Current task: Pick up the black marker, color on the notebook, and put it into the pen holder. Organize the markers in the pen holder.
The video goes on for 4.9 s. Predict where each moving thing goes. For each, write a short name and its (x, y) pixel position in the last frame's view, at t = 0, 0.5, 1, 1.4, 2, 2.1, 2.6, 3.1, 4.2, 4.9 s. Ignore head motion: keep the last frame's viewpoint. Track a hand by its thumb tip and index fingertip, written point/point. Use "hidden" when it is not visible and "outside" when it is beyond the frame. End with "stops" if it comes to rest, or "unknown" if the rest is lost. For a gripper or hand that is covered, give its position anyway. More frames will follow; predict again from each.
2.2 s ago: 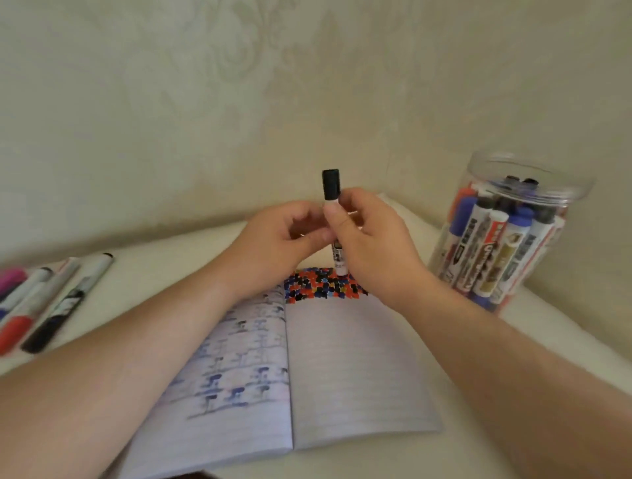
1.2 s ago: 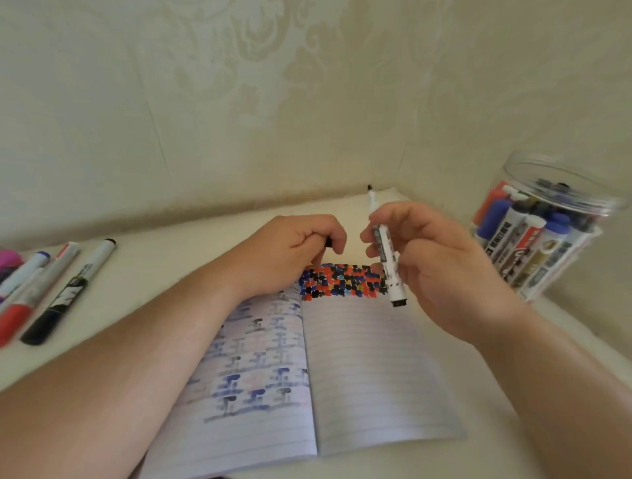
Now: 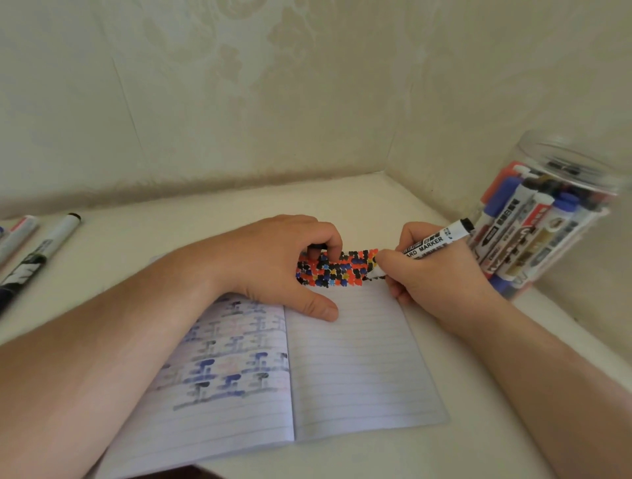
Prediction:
white-barreled black whiteboard marker: (422, 249) (420, 250) (421, 252) (422, 250) (414, 239) (412, 236) (393, 233) (374, 265) outside outside
black marker cap: (317, 247) (317, 247) (316, 247) (316, 247) (319, 229) (325, 234) (328, 219) (354, 263) outside outside
clear plastic pen holder full of markers: (541, 217) (541, 217) (541, 217) (541, 217) (541, 217) (541, 217) (541, 217) (541, 217) (541, 217) (615, 280)
left hand: (339, 317)/(341, 259) (338, 316)/(341, 258) (340, 317)/(340, 260) (339, 316)/(340, 260) (315, 242)/(322, 223) (319, 245)/(325, 229) (326, 217)/(333, 217) (342, 261)/(351, 256) (602, 216)/(511, 109) outside
right hand: (381, 255)/(406, 266) (381, 258)/(409, 267) (382, 257)/(410, 267) (385, 256)/(411, 266) (396, 231)/(396, 235) (407, 231)/(393, 233) (404, 221)/(381, 218) (345, 266)/(363, 280) outside unknown

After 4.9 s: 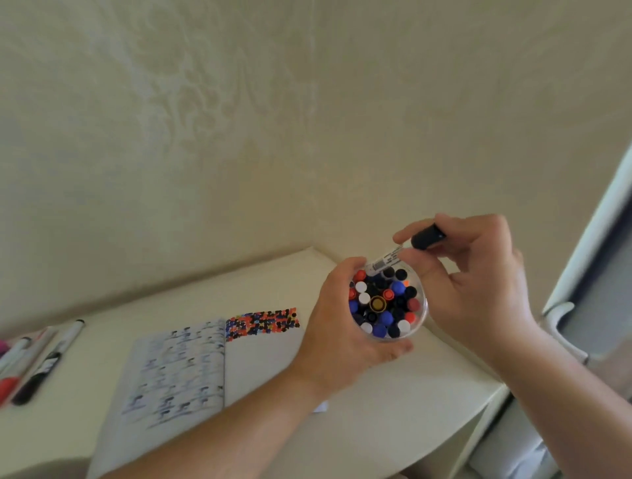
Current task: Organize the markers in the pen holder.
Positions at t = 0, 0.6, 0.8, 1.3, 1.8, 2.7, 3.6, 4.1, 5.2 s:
white-barreled black whiteboard marker: (395, 256) (405, 273) (403, 276) (382, 270) (398, 271) (400, 274) (382, 266) (369, 265) (406, 247)
black marker cap: (428, 237) (441, 252) (436, 259) (404, 255) (435, 250) (439, 261) (406, 248) (382, 251) (443, 211)
clear plastic pen holder full of markers: (384, 301) (382, 312) (386, 313) (377, 301) (382, 311) (382, 314) (376, 304) (372, 321) (381, 320)
left hand: (411, 348)/(373, 264) (406, 360)/(369, 276) (413, 361)/(373, 274) (413, 341)/(369, 269) (392, 357)/(365, 265) (390, 364)/(376, 276) (389, 348)/(370, 263) (411, 308)/(369, 253) (400, 341)/(371, 258)
right hand: (403, 250)/(430, 222) (413, 260)/(460, 239) (411, 272)/(436, 257) (385, 263)/(407, 249) (411, 261)/(445, 243) (417, 272)/(450, 256) (406, 254)/(403, 240) (396, 255)/(376, 234) (418, 220)/(445, 206)

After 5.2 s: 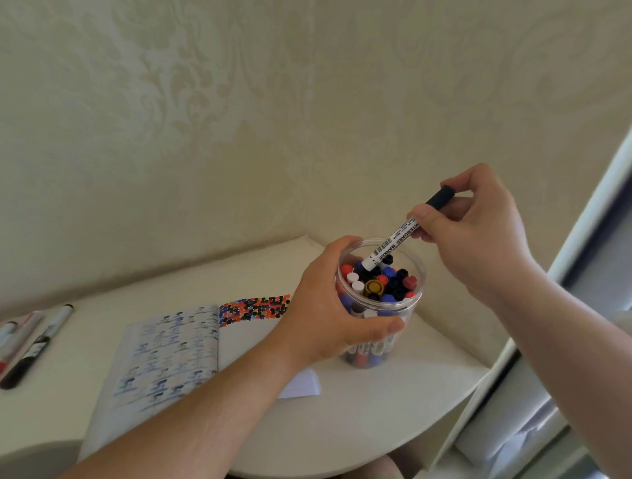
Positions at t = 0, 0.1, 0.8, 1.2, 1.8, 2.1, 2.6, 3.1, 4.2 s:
white-barreled black whiteboard marker: (403, 233) (402, 228) (377, 259) (403, 238) (403, 241) (373, 246) (382, 246) (405, 229) (431, 234)
black marker cap: (440, 198) (444, 193) (393, 253) (438, 216) (436, 223) (384, 234) (401, 230) (441, 196) (468, 188)
clear plastic pen holder full of markers: (376, 305) (380, 302) (379, 301) (371, 302) (375, 307) (373, 309) (372, 308) (371, 306) (383, 325)
left hand: (395, 326)/(367, 244) (395, 330)/(374, 249) (399, 328)/(375, 246) (396, 321)/(355, 230) (374, 335)/(365, 280) (376, 333)/(370, 275) (376, 334)/(369, 278) (374, 331)/(365, 279) (391, 345)/(386, 300)
right hand: (416, 206)/(443, 192) (417, 202)/(447, 185) (397, 255)/(385, 240) (414, 231)/(431, 208) (417, 234)/(436, 208) (396, 235)/(381, 215) (406, 232)/(400, 209) (418, 213)/(444, 184) (442, 206)/(473, 171)

